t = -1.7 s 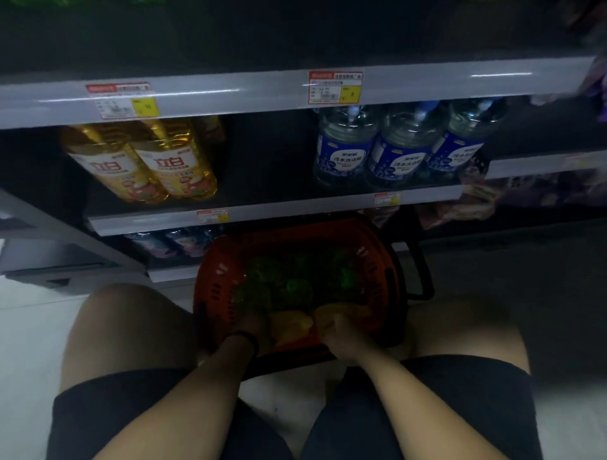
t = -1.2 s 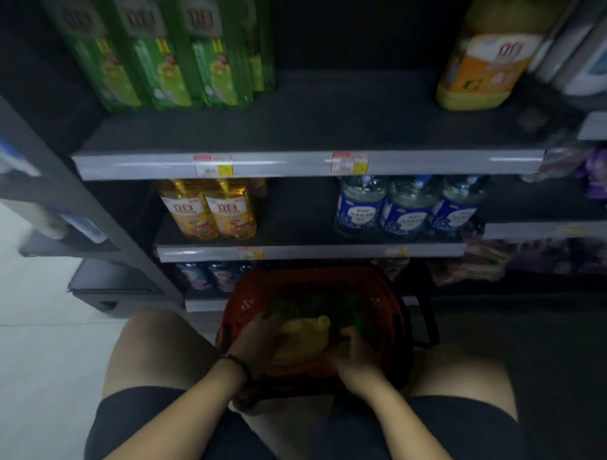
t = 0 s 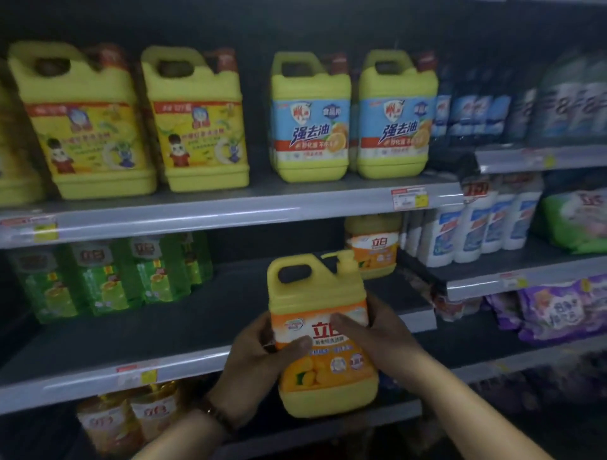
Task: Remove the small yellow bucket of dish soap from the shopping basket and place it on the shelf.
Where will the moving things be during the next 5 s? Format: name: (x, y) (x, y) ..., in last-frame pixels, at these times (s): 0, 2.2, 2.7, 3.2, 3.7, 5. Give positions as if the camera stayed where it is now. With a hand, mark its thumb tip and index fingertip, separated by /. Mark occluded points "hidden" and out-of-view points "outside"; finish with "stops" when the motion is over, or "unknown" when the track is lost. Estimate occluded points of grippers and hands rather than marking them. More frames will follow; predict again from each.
small yellow dish soap jug with orange label: (321, 337) (312, 291) stops
small yellow dish soap jug with orange label: hidden outside outside outside outside (384, 256)
right hand: (332, 315)/(337, 296) outside outside outside outside (400, 243)/(398, 239)

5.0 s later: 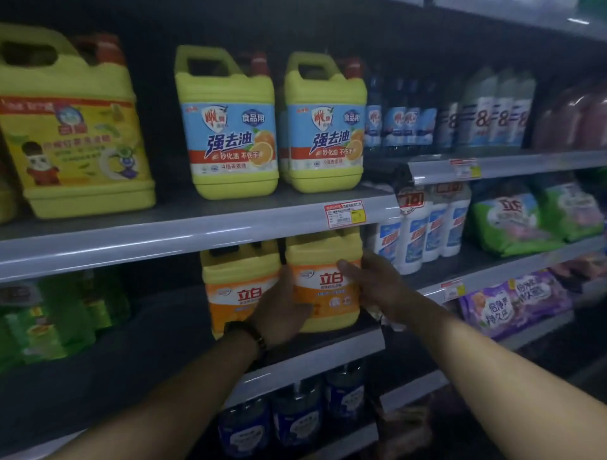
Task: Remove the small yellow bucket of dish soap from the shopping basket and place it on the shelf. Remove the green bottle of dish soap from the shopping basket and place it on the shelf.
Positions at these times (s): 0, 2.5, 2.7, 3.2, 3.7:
small yellow dish soap jug with orange label: (324, 280) hidden hidden (299, 296) (299, 296)
left hand: (315, 303)/(306, 263) outside outside outside outside
right hand: (340, 265)/(339, 260) outside outside outside outside

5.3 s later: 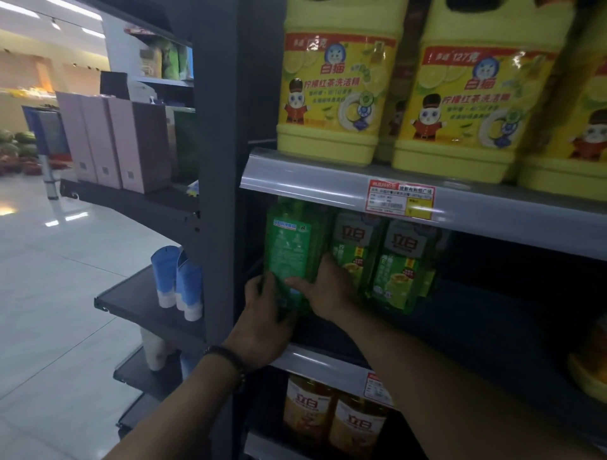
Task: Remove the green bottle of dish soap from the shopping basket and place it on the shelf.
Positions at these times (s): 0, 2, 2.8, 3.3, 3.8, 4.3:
green dish soap pump bottle: hidden hidden outside outside (432, 440) (372, 297)

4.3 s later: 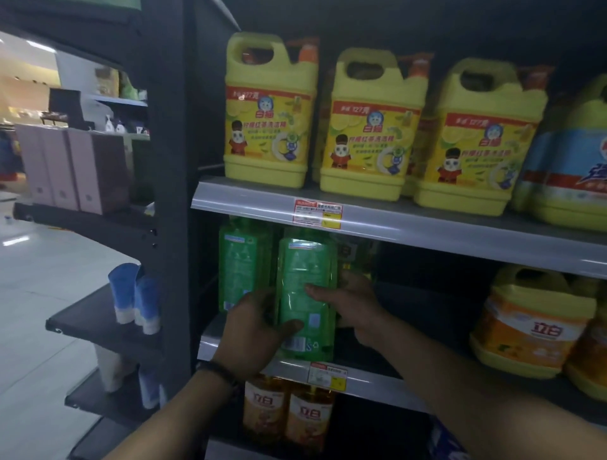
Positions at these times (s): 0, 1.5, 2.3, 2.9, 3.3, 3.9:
green dish soap pump bottle: (306, 294) (305, 279) stops
left hand: (299, 324)/(292, 299) outside outside outside unknown
right hand: (305, 291)/(312, 279) outside outside outside outside outside

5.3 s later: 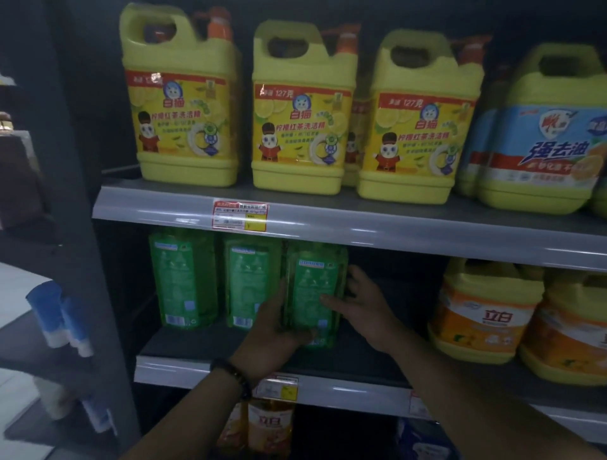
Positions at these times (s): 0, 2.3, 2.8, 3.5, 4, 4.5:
green dish soap pump bottle: hidden hidden hidden outside outside (392, 356)

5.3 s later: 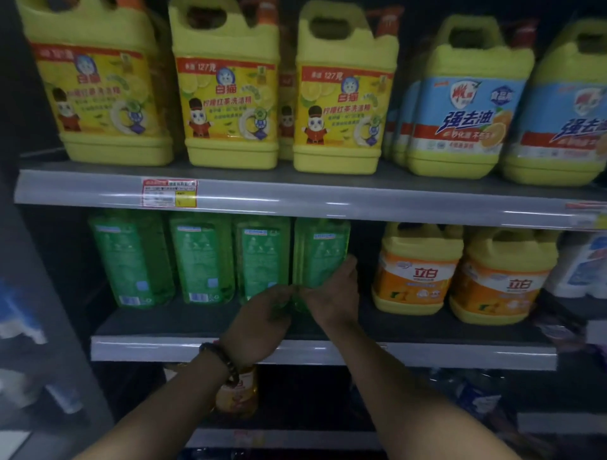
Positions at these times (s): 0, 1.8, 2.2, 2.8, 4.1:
green dish soap pump bottle: (321, 261) (316, 275) stops
green dish soap pump bottle: hidden outside outside outside (327, 347)
right hand: (289, 288)/(339, 260) outside outside outside (280, 381)/(348, 313)

